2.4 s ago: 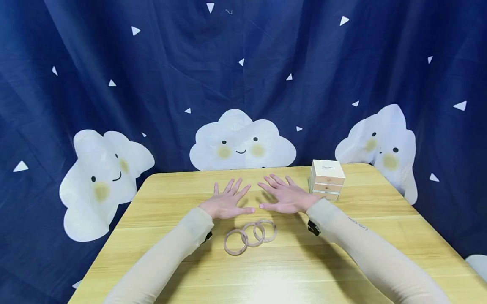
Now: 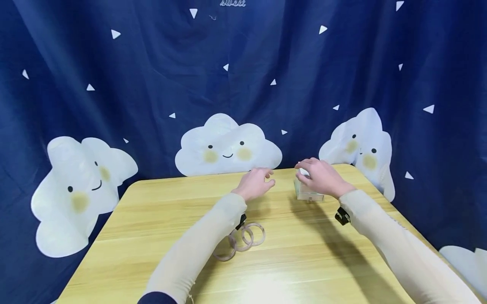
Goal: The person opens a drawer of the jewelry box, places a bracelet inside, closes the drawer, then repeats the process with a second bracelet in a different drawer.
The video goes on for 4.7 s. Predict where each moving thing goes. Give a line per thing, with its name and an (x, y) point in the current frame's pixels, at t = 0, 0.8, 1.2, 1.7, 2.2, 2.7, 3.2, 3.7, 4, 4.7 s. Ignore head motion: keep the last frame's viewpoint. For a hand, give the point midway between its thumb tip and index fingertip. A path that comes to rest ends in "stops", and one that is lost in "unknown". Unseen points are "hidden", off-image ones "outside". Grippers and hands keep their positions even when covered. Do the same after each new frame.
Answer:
left hand: (273, 177) (289, 171) (291, 169) (298, 169) (301, 171) stops
right hand: (295, 172) (313, 169) (318, 169) (322, 169) (326, 171) stops

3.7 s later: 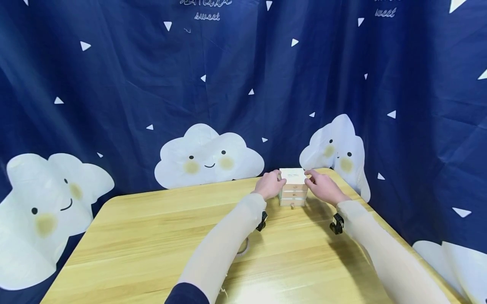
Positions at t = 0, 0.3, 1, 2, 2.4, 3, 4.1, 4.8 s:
small cream and pink jewelry box with drawer: (293, 178) (293, 178) (293, 178) (293, 178) (292, 177) (287, 177) (277, 176) (271, 176)
left hand: (283, 176) (283, 176) (282, 176) (282, 176) (281, 174) (276, 173) (266, 173) (261, 174)
right hand: (305, 177) (304, 177) (305, 176) (305, 176) (303, 175) (298, 174) (288, 174) (283, 175)

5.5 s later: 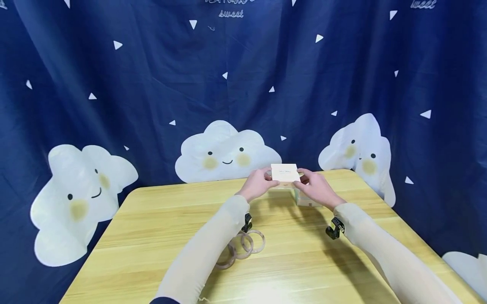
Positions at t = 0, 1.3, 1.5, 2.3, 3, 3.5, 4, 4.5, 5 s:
small cream and pink jewelry box with drawer: (285, 174) (268, 180) (265, 181) (256, 186) (248, 188) (240, 189) (233, 192) (229, 196) (227, 199)
left hand: (276, 176) (261, 182) (257, 182) (248, 187) (240, 189) (231, 191) (223, 193) (218, 197) (216, 200)
right hand: (294, 177) (278, 181) (275, 182) (265, 187) (257, 188) (249, 190) (241, 192) (237, 195) (235, 198)

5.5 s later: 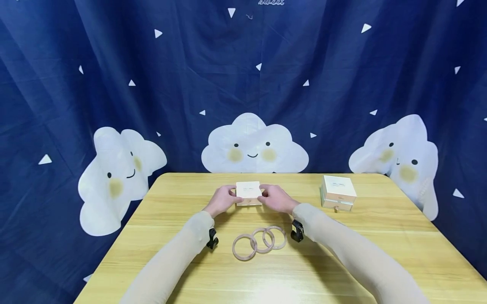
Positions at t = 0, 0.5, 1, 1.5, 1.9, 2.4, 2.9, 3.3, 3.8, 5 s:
right hand: (257, 193) (256, 191) (254, 190) (254, 189) (254, 189) (254, 189) (254, 189) (255, 190) (255, 192) (248, 205)

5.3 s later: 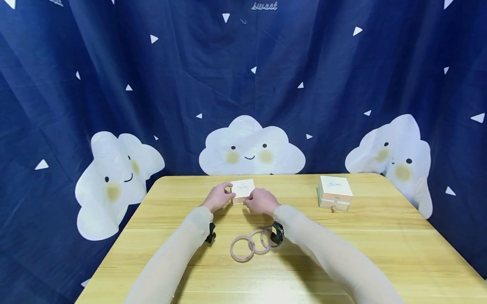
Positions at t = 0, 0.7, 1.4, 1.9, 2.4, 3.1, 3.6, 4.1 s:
right hand: (245, 207) (244, 205) (243, 206) (242, 206) (242, 208) (243, 212) (243, 215) (244, 217)

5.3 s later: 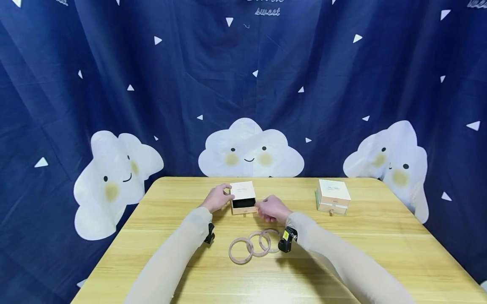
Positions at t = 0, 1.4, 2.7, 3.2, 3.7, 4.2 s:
right hand: (256, 212) (254, 207) (254, 205) (253, 202) (244, 205) (240, 210)

